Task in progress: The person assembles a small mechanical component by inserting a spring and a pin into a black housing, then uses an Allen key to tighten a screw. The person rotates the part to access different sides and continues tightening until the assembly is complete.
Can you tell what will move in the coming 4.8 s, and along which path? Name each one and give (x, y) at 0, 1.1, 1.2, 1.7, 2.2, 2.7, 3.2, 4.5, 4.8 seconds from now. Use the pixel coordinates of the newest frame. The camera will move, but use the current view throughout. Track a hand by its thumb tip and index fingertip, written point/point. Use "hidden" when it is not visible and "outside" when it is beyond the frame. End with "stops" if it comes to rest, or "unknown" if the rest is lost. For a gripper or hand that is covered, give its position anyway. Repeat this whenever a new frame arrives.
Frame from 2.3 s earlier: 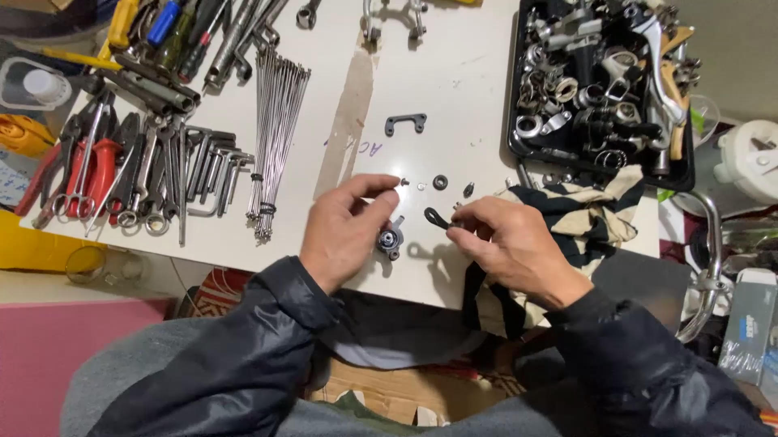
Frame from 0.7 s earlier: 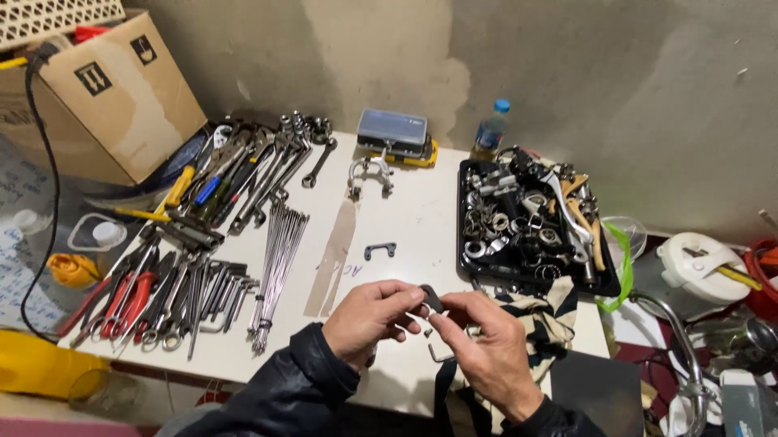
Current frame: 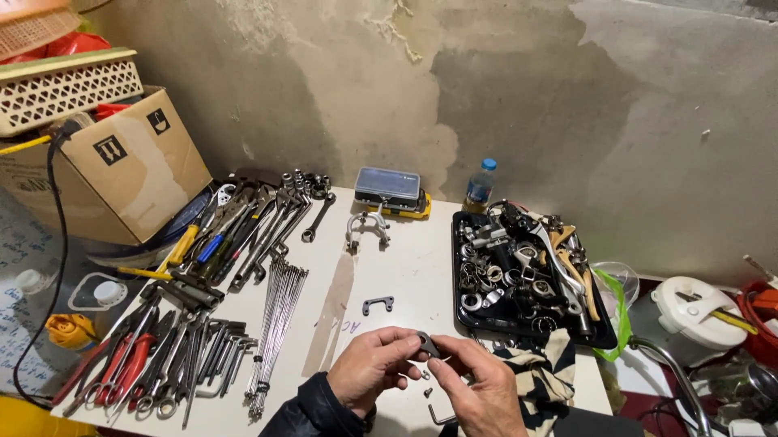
black lever arm with eyelet: (428, 346) (422, 339) (423, 340) (435, 328) (412, 356) (399, 382) (410, 401) stops
black brake caliper housing: (378, 413) (378, 413) (378, 413) (378, 413) (378, 413) (390, 402) stops
small black ring: (417, 352) (417, 352) (417, 352) (417, 352) (417, 352) (417, 352) (417, 352) (418, 346) (386, 365)
left hand: (414, 340)/(423, 342) (411, 339)/(423, 331) (412, 340)/(423, 331) (421, 332)/(434, 320) (385, 341)/(391, 325) (377, 389)/(373, 384) (385, 396)/(374, 395) (380, 403)/(374, 400) (382, 404)/(376, 400)
right hand: (435, 367)/(428, 345) (432, 362)/(424, 344) (432, 362)/(425, 343) (445, 354)/(440, 334) (429, 376)/(426, 360) (412, 396)/(415, 382) (422, 412)/(430, 405) (424, 352)/(429, 345) (403, 377)/(400, 365)

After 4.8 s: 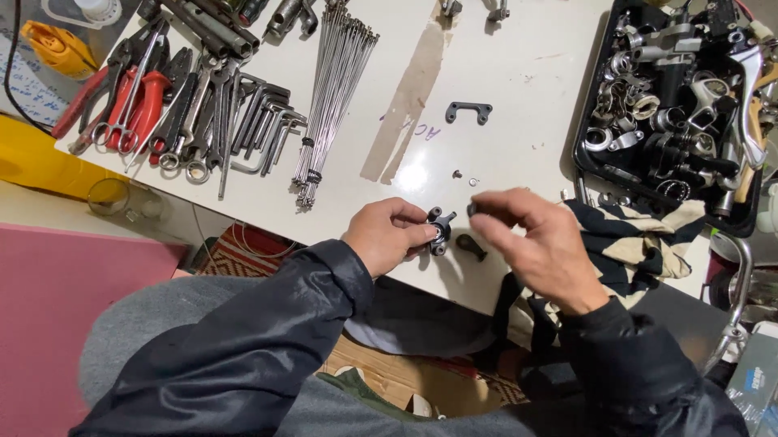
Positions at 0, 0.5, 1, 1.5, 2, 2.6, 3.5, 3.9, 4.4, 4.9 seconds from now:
small black ring: (472, 209) (449, 237) (448, 233) stops
right hand: (477, 219)/(474, 202) (448, 243)/(447, 225) (443, 239)/(443, 220) (454, 243)/(450, 222) (451, 239)/(450, 222) (449, 242)/(450, 228) (448, 242)/(451, 229) (451, 241)/(451, 228) (452, 245)/(452, 232) (450, 246)/(450, 234)

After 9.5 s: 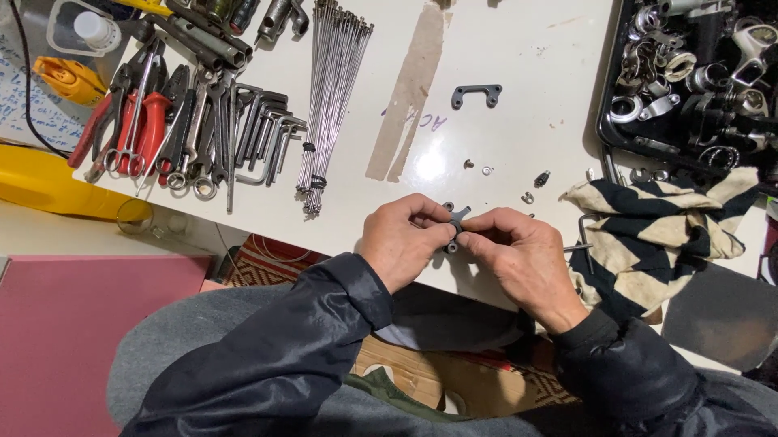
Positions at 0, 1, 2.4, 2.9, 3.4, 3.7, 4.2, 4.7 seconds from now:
right hand: (465, 239)/(466, 228) (462, 237)/(463, 225) (463, 235)/(463, 227) (461, 235)/(461, 228) (457, 238)/(460, 228) (459, 239)/(459, 230) (464, 239)/(465, 224) (479, 227)/(461, 231)

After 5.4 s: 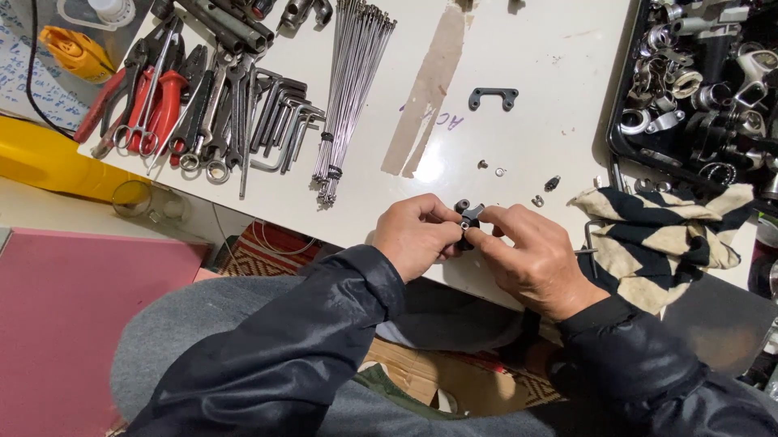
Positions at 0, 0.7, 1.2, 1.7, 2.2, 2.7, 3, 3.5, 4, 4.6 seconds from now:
black lever arm with eyelet: hidden (494, 251) (496, 249) (501, 226) (478, 221) (486, 223) (480, 226) (471, 226) stops
right hand: (483, 227)/(469, 232) (512, 211)/(516, 224) (493, 264)/(513, 257) (507, 244)/(515, 228) (488, 234)/(483, 228) (499, 229)/(489, 227) (489, 237)/(487, 229) (488, 237)/(483, 229) (483, 241)/(476, 236) (481, 239)/(475, 238)

